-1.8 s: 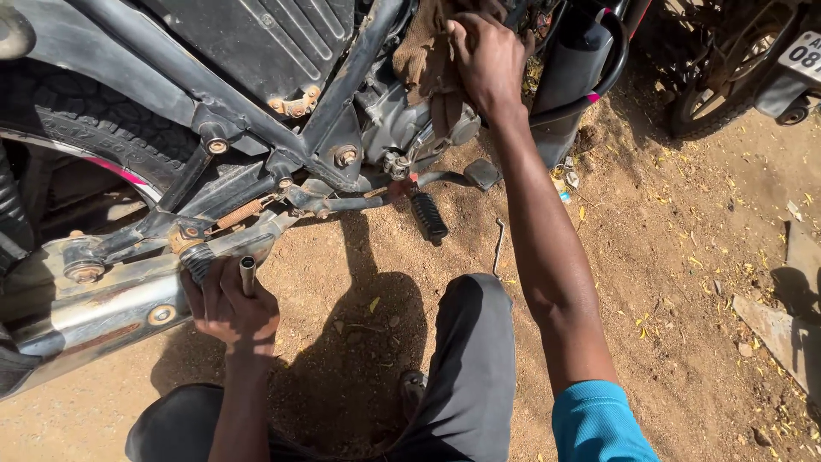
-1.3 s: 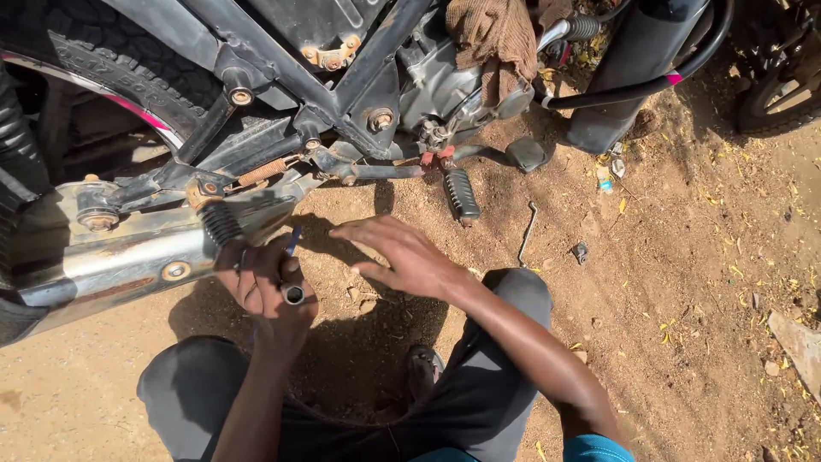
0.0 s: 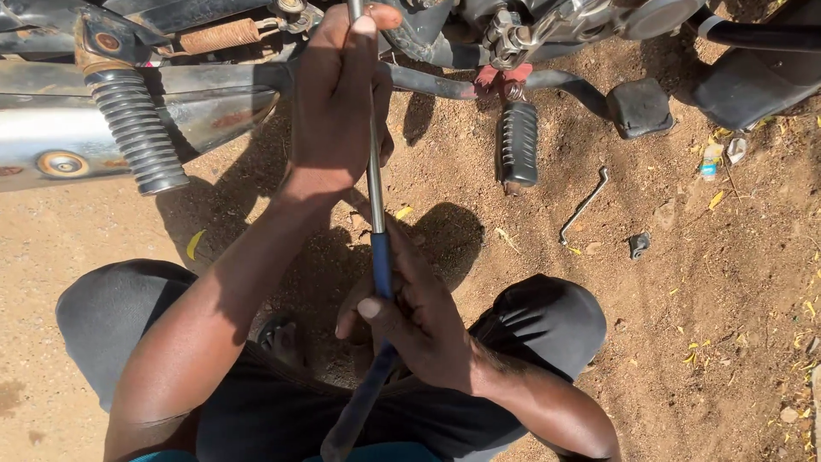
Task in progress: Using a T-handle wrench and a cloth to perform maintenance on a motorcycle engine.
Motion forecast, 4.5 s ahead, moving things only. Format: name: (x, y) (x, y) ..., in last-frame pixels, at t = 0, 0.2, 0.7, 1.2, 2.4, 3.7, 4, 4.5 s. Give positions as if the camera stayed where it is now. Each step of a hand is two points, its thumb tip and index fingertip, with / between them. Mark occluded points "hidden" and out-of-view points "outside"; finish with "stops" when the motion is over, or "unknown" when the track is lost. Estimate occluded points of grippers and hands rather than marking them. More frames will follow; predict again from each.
blue T-handle socket wrench: (380, 237) (375, 231) (366, 223) (388, 244) (400, 325) (422, 262) (399, 286) (389, 256)
left hand: (365, 31)/(398, 34) (359, 12)/(394, 17) (359, 7)/(380, 38) (392, 21)/outside outside (381, 399)/(363, 368) (324, 252)/(311, 210) (359, 233)/(407, 223)
right hand: (365, 292)/(369, 205) (357, 284)/(367, 197) (342, 282)/(361, 186) (310, 432)/(366, 264) (412, 363)/(408, 348) (385, 300)/(450, 333) (389, 329)/(423, 336) (343, 307)/(387, 316)

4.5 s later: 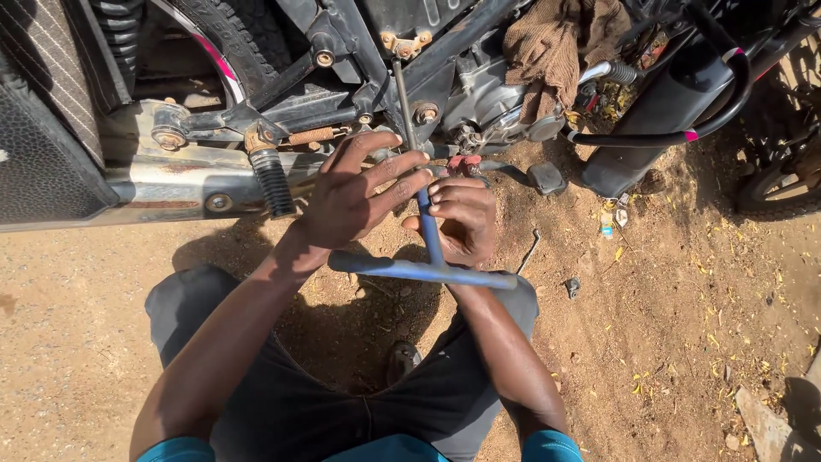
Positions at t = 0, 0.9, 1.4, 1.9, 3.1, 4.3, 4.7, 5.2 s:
blue T-handle socket wrench: (421, 190) (402, 191) (412, 190) (413, 188) (405, 189) (407, 190) (405, 189) (402, 185)
left hand: (403, 192)/(428, 173) (407, 198)/(407, 177) (403, 202)/(407, 186) (418, 223)/(430, 192) (409, 219)/(411, 194) (402, 213)/(417, 193) (396, 216)/(397, 198) (404, 214)/(413, 189)
right hand: (398, 223)/(424, 209) (385, 222)/(393, 222) (397, 233)/(410, 226) (405, 241)/(431, 230) (397, 237)/(422, 230) (392, 231)/(419, 235) (386, 235)/(409, 232) (381, 248)/(408, 233)

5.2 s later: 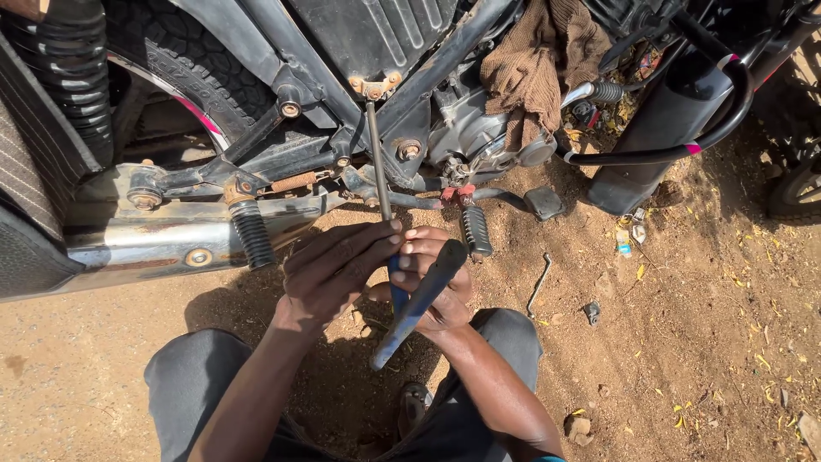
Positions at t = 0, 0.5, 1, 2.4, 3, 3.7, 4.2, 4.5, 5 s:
blue T-handle socket wrench: (389, 231) (384, 228) (391, 243) (384, 246) (381, 247) (383, 242) (384, 239) stops
left hand: (392, 261)/(399, 236) (387, 260)/(398, 240) (402, 284)/(416, 249) (422, 224)/(397, 226) (413, 219)/(392, 223) (412, 202)/(395, 205) (412, 193)/(396, 195) (408, 188)/(392, 191) (410, 182)/(393, 187)
right hand: (373, 297)/(399, 280) (405, 307)/(410, 301) (405, 342)/(375, 320) (345, 416)/(373, 385) outside/(318, 451) outside/(333, 411) (481, 355)/(467, 303) outside/(292, 450) (462, 370)/(469, 328)

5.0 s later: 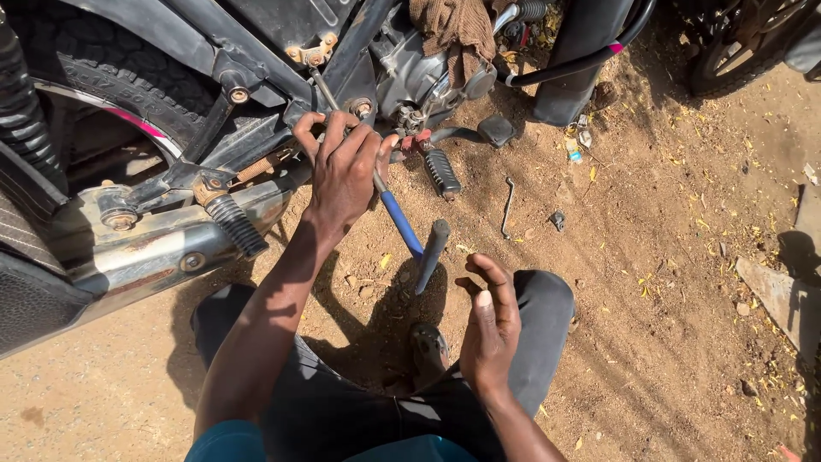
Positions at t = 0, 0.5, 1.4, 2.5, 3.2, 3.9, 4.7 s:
blue T-handle socket wrench: (386, 195) (383, 192) (382, 191) (375, 197) (379, 200) (376, 200) (365, 203)
left hand: (394, 139)/(378, 149) (387, 129)/(372, 134) (384, 125)/(367, 131) (371, 121)/(356, 129) (374, 125)/(359, 127) (372, 124)/(356, 123) (363, 126)/(350, 121)
right hand: (485, 291)/(479, 256) (391, 396)/(392, 375) (370, 407)/(352, 380) (432, 362)/(400, 307) (459, 298)/(441, 253) (405, 329)/(428, 299) (481, 382)/(463, 408)

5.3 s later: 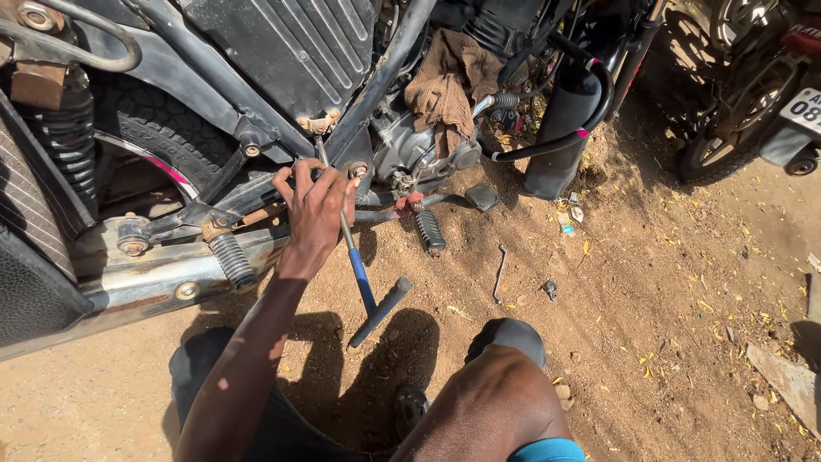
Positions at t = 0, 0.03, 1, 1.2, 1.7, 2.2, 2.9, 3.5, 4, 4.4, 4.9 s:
blue T-handle socket wrench: (353, 252) (353, 253) (358, 259) (363, 254) (367, 258) (381, 276) (412, 257) (414, 250) (422, 254) (434, 247) (432, 246)
left hand: (357, 184)/(346, 181) (357, 183)/(345, 181) (359, 192)/(346, 189) (362, 188)/(349, 187) (368, 199)/(354, 196) (349, 219)/(357, 201) (342, 145)/(324, 146) (326, 146)/(309, 143) (336, 145)/(323, 147) (335, 141)/(318, 142) (337, 139)/(337, 144)

